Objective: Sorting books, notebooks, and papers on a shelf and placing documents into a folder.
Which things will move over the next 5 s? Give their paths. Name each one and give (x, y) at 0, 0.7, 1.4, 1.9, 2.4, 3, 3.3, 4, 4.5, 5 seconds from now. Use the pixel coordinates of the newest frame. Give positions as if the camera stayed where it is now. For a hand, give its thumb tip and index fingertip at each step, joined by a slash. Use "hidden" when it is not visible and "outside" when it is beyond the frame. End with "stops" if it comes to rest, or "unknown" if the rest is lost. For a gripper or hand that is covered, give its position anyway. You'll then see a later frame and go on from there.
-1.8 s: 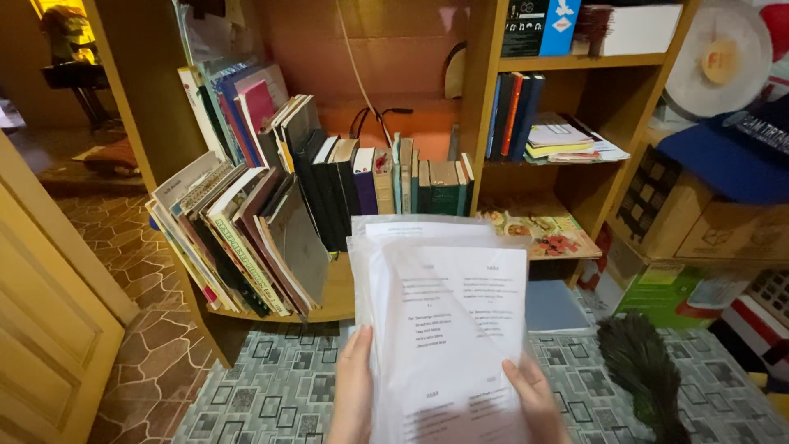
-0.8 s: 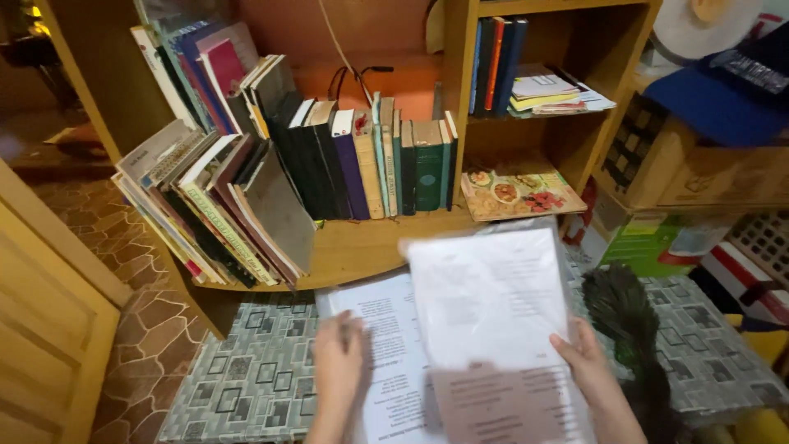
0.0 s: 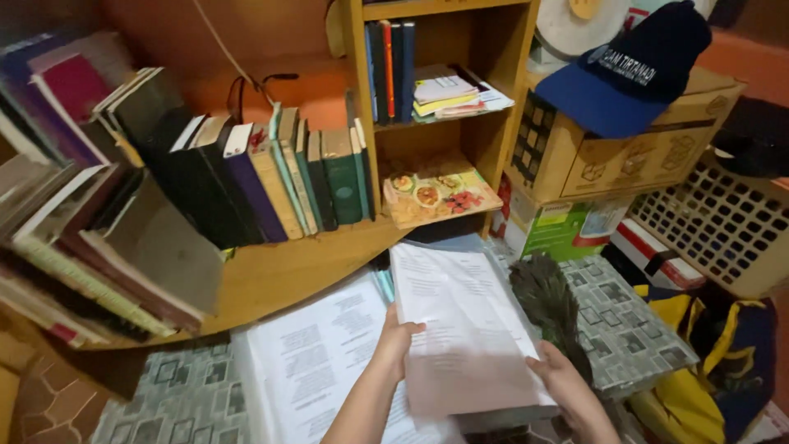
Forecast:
plastic-sleeved printed text sheets: (466, 331) (439, 241) (443, 234) (432, 264) (432, 264) (432, 264) (432, 264) hidden hidden hidden
plastic-sleeved two-column text sheets: (320, 368) (320, 368) (320, 368) (320, 368) (350, 367) (401, 355) (429, 344) (449, 285) (442, 265) (439, 252)
left hand: (423, 328)/(408, 300) (405, 282)/(394, 267) (421, 273)/(403, 250) (351, 345)/(329, 315) (337, 380)/(285, 361) (339, 367)/(314, 353) (382, 370)/(374, 348) (410, 290)/(399, 266) (405, 269)/(389, 260) (406, 287)/(391, 267)
right hand: (527, 356)/(537, 348) (490, 266)/(481, 265) (477, 267)/(492, 252) (410, 323)/(416, 310) (393, 365)/(406, 352) (456, 347)/(454, 339) (482, 327)/(485, 324) (500, 301)/(498, 291) (487, 275)/(486, 268) (481, 271)/(490, 270)

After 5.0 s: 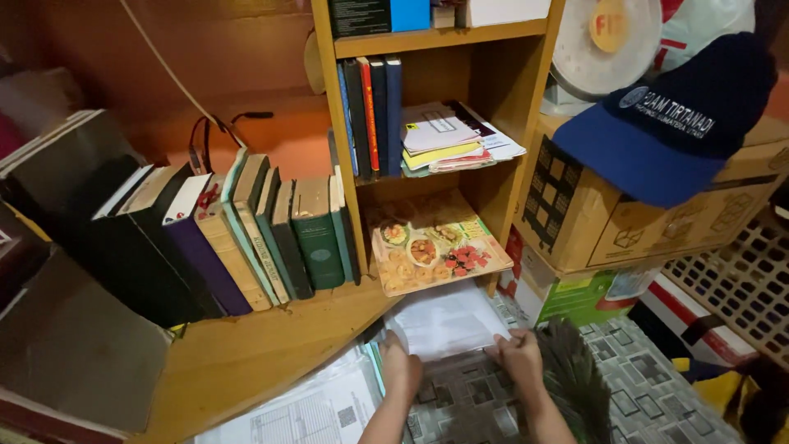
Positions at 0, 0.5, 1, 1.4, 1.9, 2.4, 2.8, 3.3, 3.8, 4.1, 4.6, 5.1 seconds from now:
plastic-sleeved two-column text sheets: (446, 321) (448, 319) (447, 380) (447, 380) (447, 380) (447, 380) (447, 380) (447, 380) (447, 380) (447, 380) hidden hidden
plastic-sleeved form with QR code: (302, 413) (302, 413) (302, 413) (302, 413) outside outside outside outside outside outside (457, 350) (436, 323)
left hand: (406, 358)/(388, 330) (427, 350)/(398, 325) (410, 394)/(401, 348) outside outside outside outside outside outside outside/(429, 427) (416, 355)/(403, 337) (393, 346)/(387, 326)
right hand: (498, 335)/(508, 332) (498, 341)/(513, 330) (467, 378)/(499, 353) (399, 442)/(421, 414) outside (495, 440)/(498, 419) outside/(491, 432) outside/(476, 435) outside outside/(578, 438) (519, 360)/(515, 347) (485, 327)/(498, 326)

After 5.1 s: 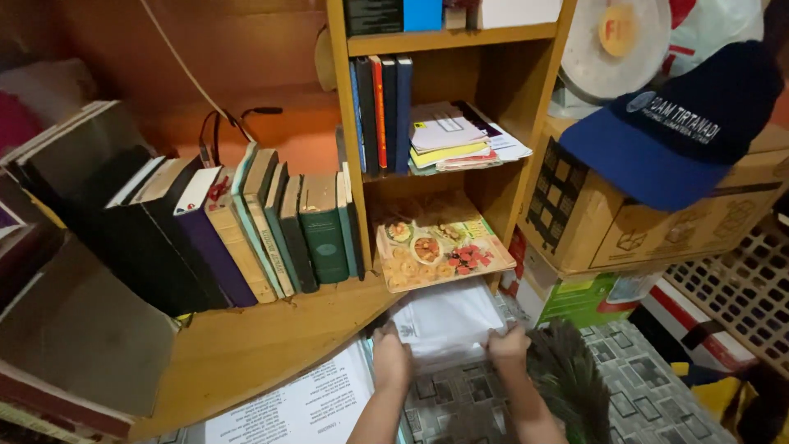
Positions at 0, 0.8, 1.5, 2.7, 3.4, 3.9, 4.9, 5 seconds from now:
plastic-sleeved form with QR code: (446, 323) outside stops
plastic-sleeved lyric sheets: (296, 405) (296, 405) outside outside (421, 414) (338, 382) (395, 388) (407, 396)
left hand: (400, 346)/(395, 326) (354, 417)/(339, 376) outside outside outside outside outside/(331, 440) outside/(344, 438)
right hand: (491, 330)/(503, 329) (435, 381)/(463, 355) outside/(411, 426) outside/(423, 436) outside/(497, 407) (403, 437)/(404, 404) outside/(459, 415) outside/(468, 419)

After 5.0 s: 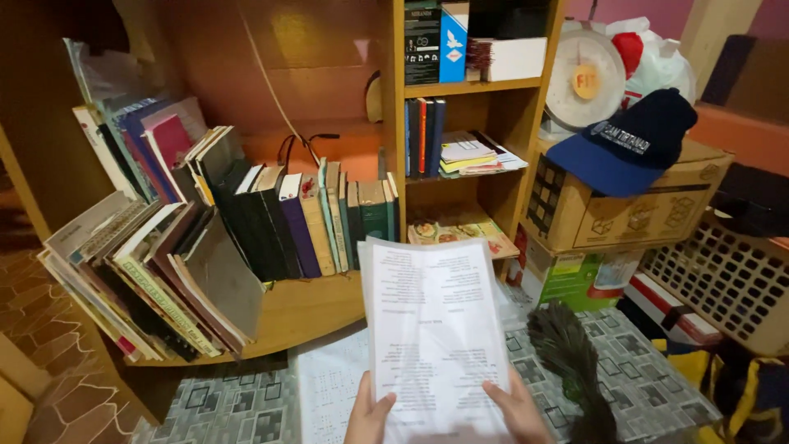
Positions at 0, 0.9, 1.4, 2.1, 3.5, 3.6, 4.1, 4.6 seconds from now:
plastic-sleeved lyric sheets: (435, 345) (479, 319) (467, 270) (469, 265) (433, 308) stops
plastic-sleeved faint handwritten sheets: (330, 388) (330, 388) (330, 388) (330, 388) (435, 399) (432, 399) (416, 402) (412, 403)
cream writing pad with blue airplane: hidden hidden hidden hidden (331, 414) (330, 414) (325, 365) (314, 396)
left hand: (393, 396)/(391, 368) (433, 346)/(420, 334) (432, 306)/(424, 303) (439, 310)/(428, 293) (306, 409)/(288, 391) (307, 413)/(291, 398) (344, 413)/(333, 377) (319, 414)/(296, 393)
right hand: (485, 381)/(483, 357) (529, 382)/(526, 368) (510, 325)/(506, 318) (491, 323)/(499, 319) (469, 373)/(471, 365) (469, 374)/(472, 368) (441, 382)/(444, 377) (435, 381)/(444, 371)

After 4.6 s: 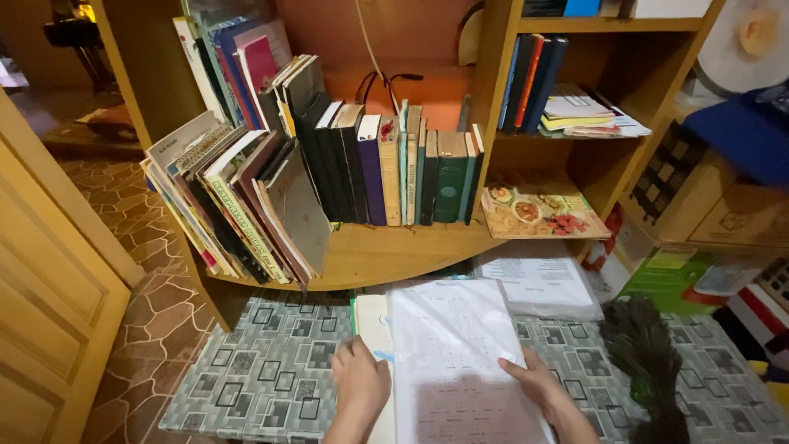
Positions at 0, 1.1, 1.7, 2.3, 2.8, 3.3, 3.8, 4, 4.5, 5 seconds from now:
plastic-sleeved faint handwritten sheets: (459, 368) (563, 342) (458, 311) (459, 296) (531, 338) (505, 369) (553, 363) (562, 342) (551, 279) (538, 246)
cream writing pad with blue airplane: (375, 345) (473, 310) hidden hidden hidden (407, 349) (426, 347) (421, 337) stops
left hand: (379, 363)/(358, 338) (479, 373)/(469, 334) (397, 318)/(379, 287) (405, 322)/(386, 294) (458, 336)/(456, 320) (432, 354)/(437, 353) (449, 328)/(423, 307) (500, 339)/(478, 314) (498, 287)/(479, 270) (498, 279)/(502, 261)
right hand: (500, 358)/(508, 349) (586, 352)/(581, 333) (492, 322)/(492, 310) (483, 332)/(489, 316) (563, 383)/(562, 355) (544, 396)/(540, 380) (593, 380)/(593, 364) (590, 348)/(585, 341) (588, 335)/(582, 329) (569, 284)/(577, 280)

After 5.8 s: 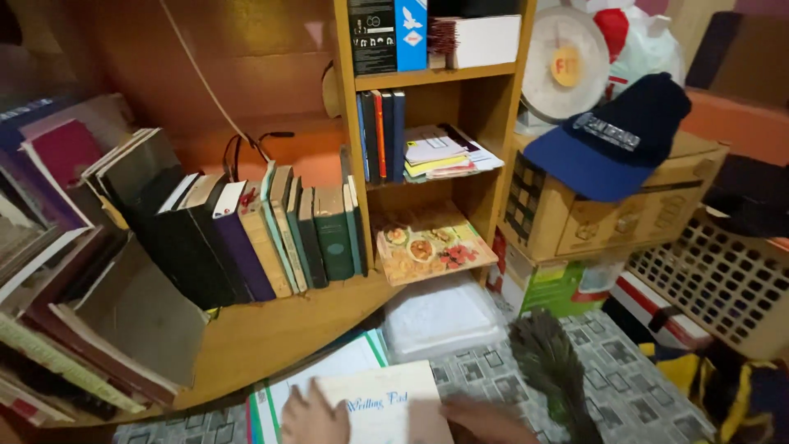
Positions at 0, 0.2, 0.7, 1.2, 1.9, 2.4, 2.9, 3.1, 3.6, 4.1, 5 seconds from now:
cream writing pad with blue airplane: (376, 413) (374, 413) (377, 417) (419, 425) (442, 397) (436, 346) (435, 341) (438, 331) (440, 323) stops
green-bordered white folder: (314, 380) (314, 380) (314, 380) (314, 380) (314, 380) (314, 380) (314, 380) (314, 380) (314, 380) (314, 380) outside
left hand: (344, 405)/(308, 375) (328, 428)/(302, 417) (343, 421)/(329, 401) (349, 425)/(352, 397) (399, 425)/(386, 380) (402, 354)/(389, 331) (396, 350)/(389, 334) (407, 353)/(394, 332) (407, 360)/(398, 336) (395, 375)/(396, 344) outside
right hand: (443, 407)/(434, 407) (427, 430)/(420, 422) outside/(428, 425) (474, 419)/(472, 389) (502, 425)/(494, 400) (490, 352)/(496, 343) (480, 373)/(478, 356) (479, 347)/(479, 338) (477, 340)/(473, 338) (476, 363)/(480, 370) outside/(422, 442)

